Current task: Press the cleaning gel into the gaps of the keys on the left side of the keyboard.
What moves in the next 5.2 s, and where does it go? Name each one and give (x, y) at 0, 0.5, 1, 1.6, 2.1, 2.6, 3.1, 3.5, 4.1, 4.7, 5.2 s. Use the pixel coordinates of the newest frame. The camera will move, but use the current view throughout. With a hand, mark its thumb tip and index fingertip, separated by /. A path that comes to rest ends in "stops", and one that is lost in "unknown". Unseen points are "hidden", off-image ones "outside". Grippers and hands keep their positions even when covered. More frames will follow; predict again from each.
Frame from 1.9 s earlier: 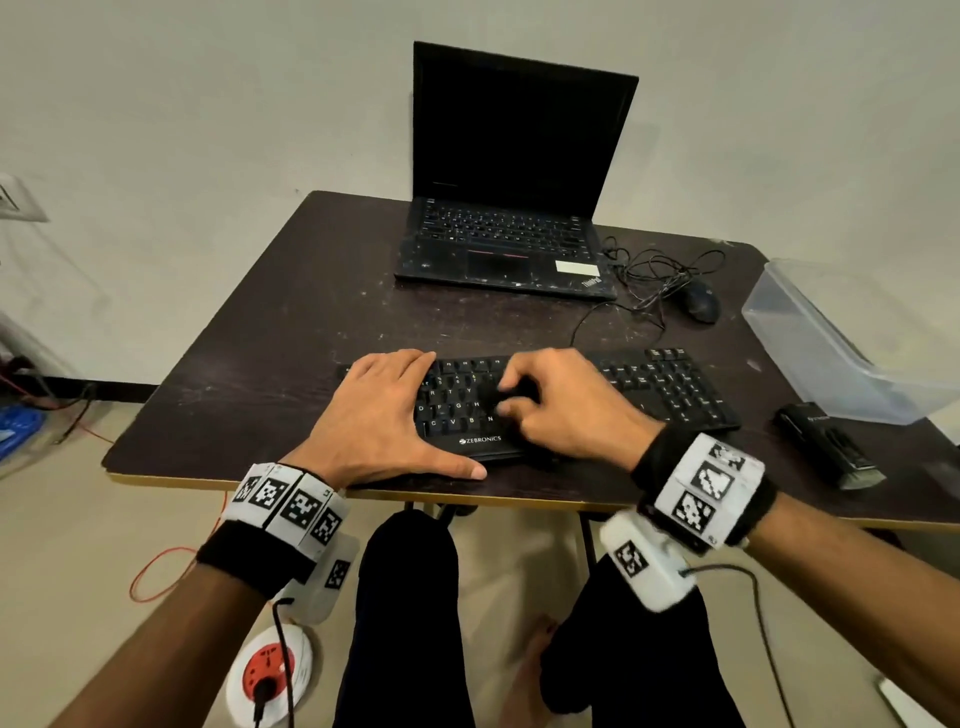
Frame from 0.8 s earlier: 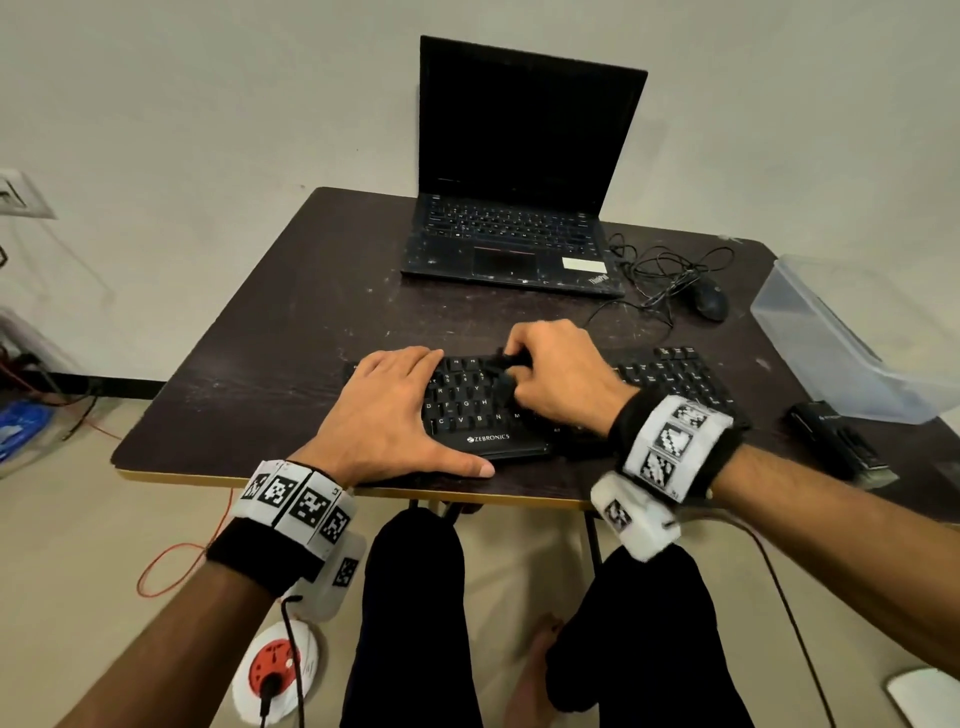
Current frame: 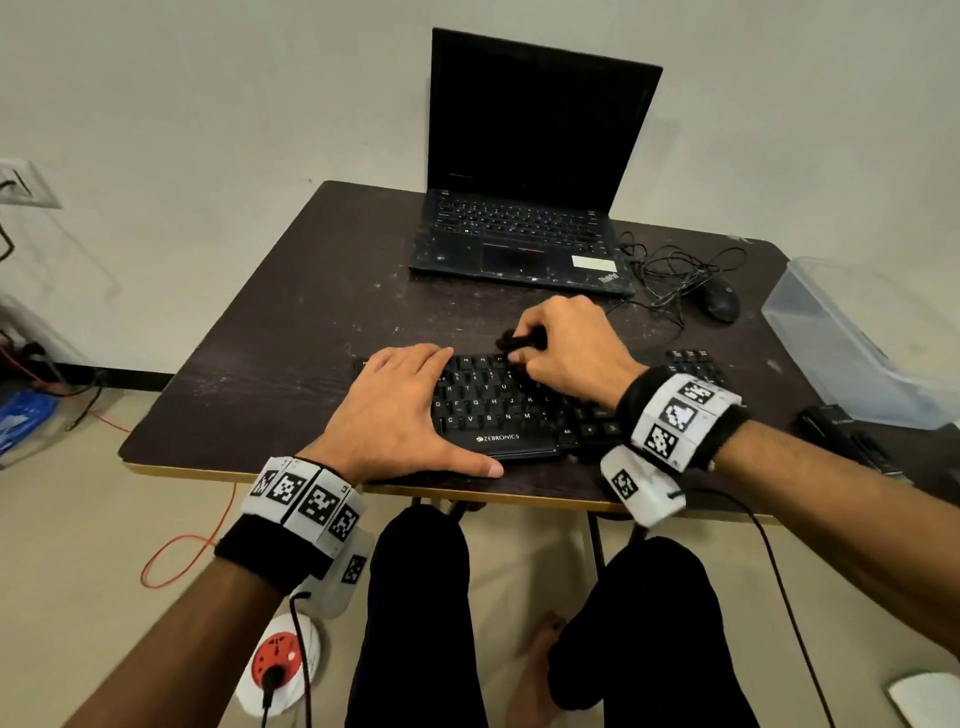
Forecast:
small black cleaning gel: (519, 342) (465, 362) (505, 342) (537, 352) (562, 356) (564, 377) (573, 414) (627, 402) (594, 394) (555, 367) (506, 351)
left hand: (500, 469)/(451, 347) (501, 467)/(465, 364) (501, 467)/(452, 346) stops
right hand: (512, 362)/(513, 359) (458, 373)/(454, 375) (499, 354)/(500, 341) (540, 359)/(536, 352) (561, 368)/(557, 364) (558, 386)/(554, 387) (577, 422)/(573, 424) (619, 404)/(616, 403) (592, 397)/(587, 401) (551, 373)/(546, 375) (512, 361)/(506, 361)

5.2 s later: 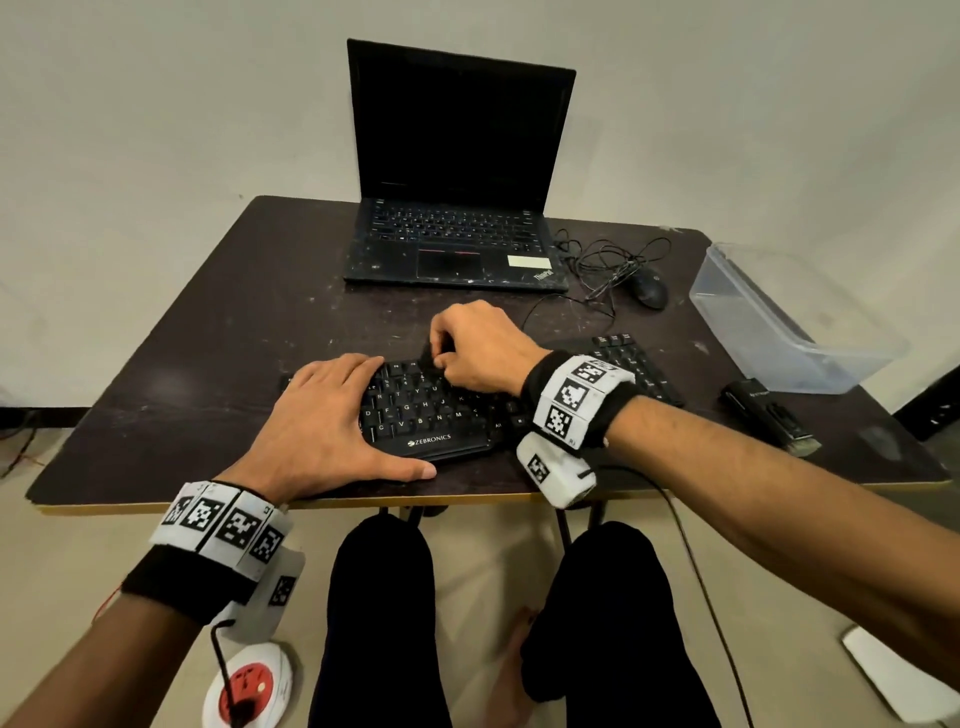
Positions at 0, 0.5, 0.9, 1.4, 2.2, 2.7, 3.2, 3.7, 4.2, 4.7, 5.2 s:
black external keyboard: (486, 401) (486, 398) (487, 401) (486, 397) (458, 417) (450, 417) stops
small black cleaning gel: (438, 354) (541, 342) (535, 377) (535, 374) (544, 409) (530, 384) (493, 359) (539, 352) (555, 350) (560, 353) (568, 361)
left hand: (431, 468)/(384, 360) (430, 471)/(383, 362) (430, 471)/(383, 362) (529, 454)/(468, 333) (516, 465)/(466, 356) stops
right hand: (445, 364)/(438, 364) (547, 352)/(537, 348) (538, 373)/(535, 374) (521, 383)/(530, 379) (532, 420)/(531, 410) (522, 396)/(521, 392) (485, 364)/(485, 356) (538, 362)/(537, 359) (555, 359)/(553, 356) (551, 364)/(553, 360) (565, 370)/(567, 366)

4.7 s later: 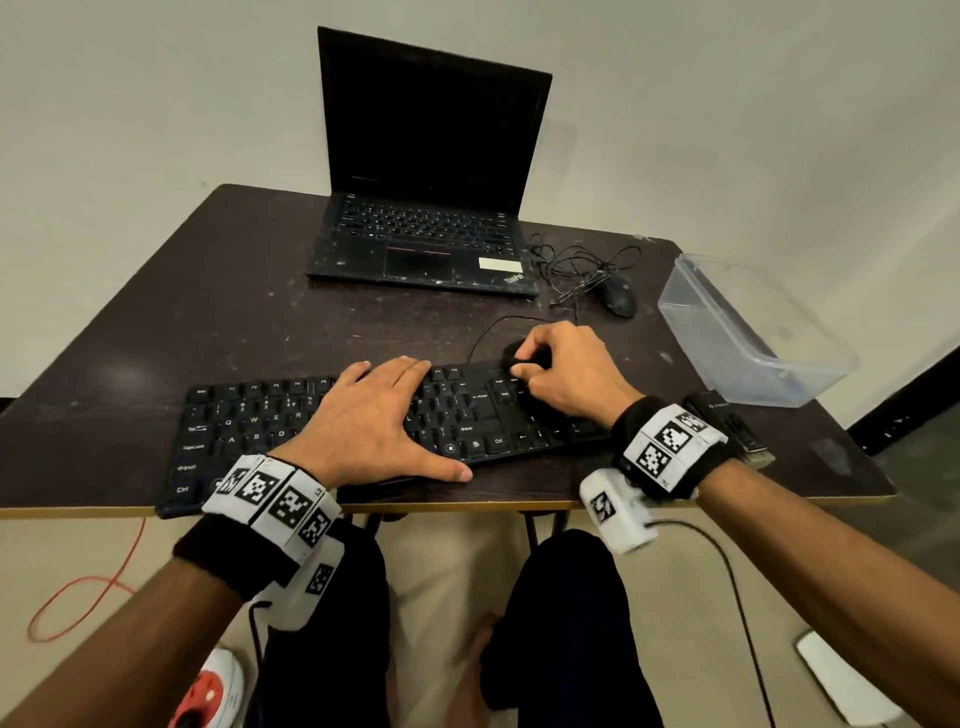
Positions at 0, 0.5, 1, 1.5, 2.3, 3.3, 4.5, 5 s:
small black cleaning gel: (523, 359) (531, 367) (536, 384) (539, 396) (553, 423) (634, 418) (582, 372) (544, 367)
right hand: (514, 369)/(516, 365) (528, 376)/(530, 372) (529, 394)/(527, 392) (535, 405)/(533, 403) (545, 435)/(549, 431) (632, 424)/(636, 420) (574, 382)/(577, 377) (540, 373)/(541, 368)

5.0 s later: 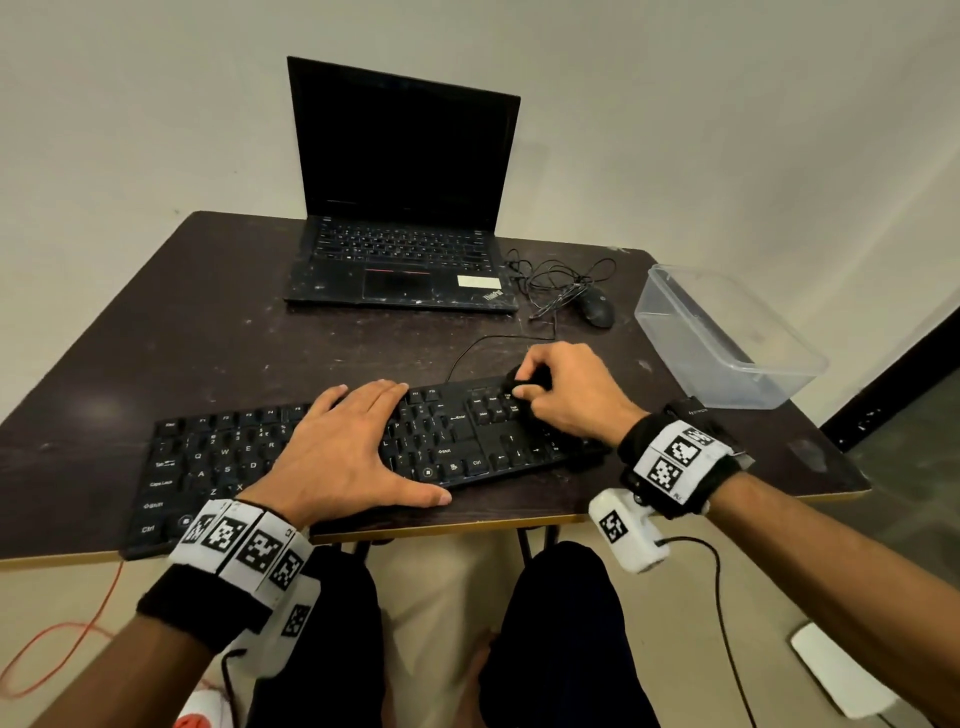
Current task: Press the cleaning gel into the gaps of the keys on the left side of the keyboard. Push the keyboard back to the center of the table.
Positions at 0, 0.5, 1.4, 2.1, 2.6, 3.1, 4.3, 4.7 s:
black external keyboard: (382, 449) (384, 448) (354, 446) (379, 441) (397, 438) (396, 441) (416, 368) (416, 332)
small black cleaning gel: (526, 383) (588, 371) (424, 366) (101, 444) (156, 541) (198, 500) (244, 377) (286, 371)
left hand: (450, 490)/(409, 376) (451, 492)/(410, 377) (279, 524)/(162, 412) (228, 529)/(159, 460) (195, 559)/(221, 451) (233, 510)/(228, 488) (263, 358)/(263, 376) (271, 311)/(275, 331)
right hand: (523, 389)/(523, 384) (586, 366)/(588, 364) (412, 375)/(410, 376) (103, 451)/(99, 452) (205, 564)/(184, 564) (581, 474)/(572, 463) (570, 369)/(586, 386) (557, 340)/(572, 349)

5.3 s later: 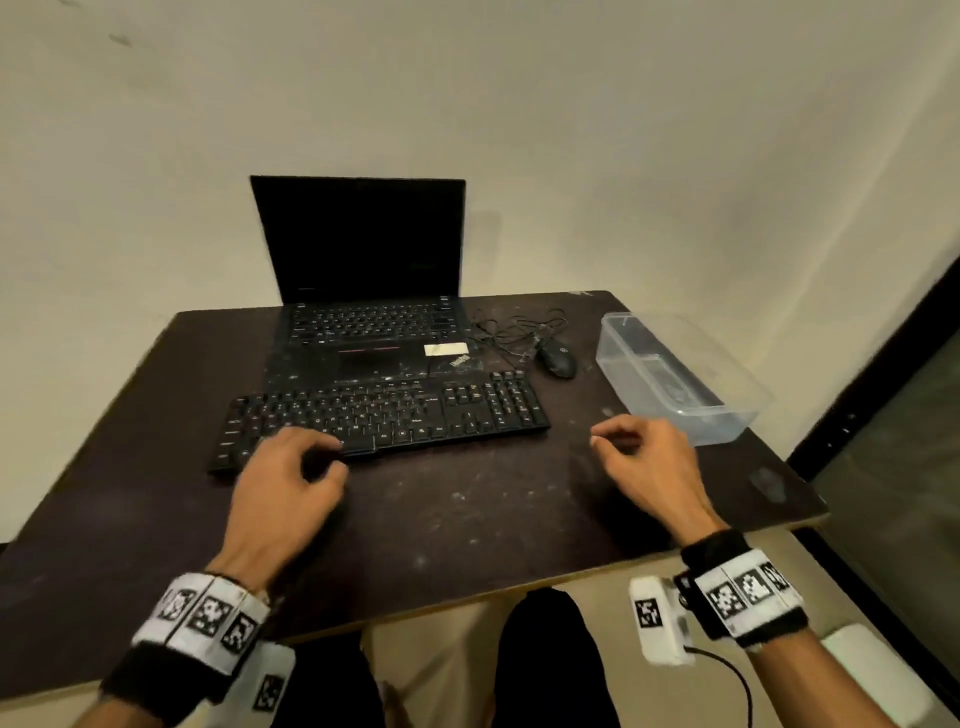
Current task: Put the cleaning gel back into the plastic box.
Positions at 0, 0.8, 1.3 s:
small black cleaning gel: (317, 462) (652, 489) (640, 380)
black oblong case with translucent cap: hidden (677, 483) (723, 418)
left hand: (338, 470)/(339, 453) (670, 518)/(649, 473) (647, 380)/(638, 347)
right hand: (594, 444)/(591, 437) (702, 491)/(684, 443) (718, 434)/(722, 406)

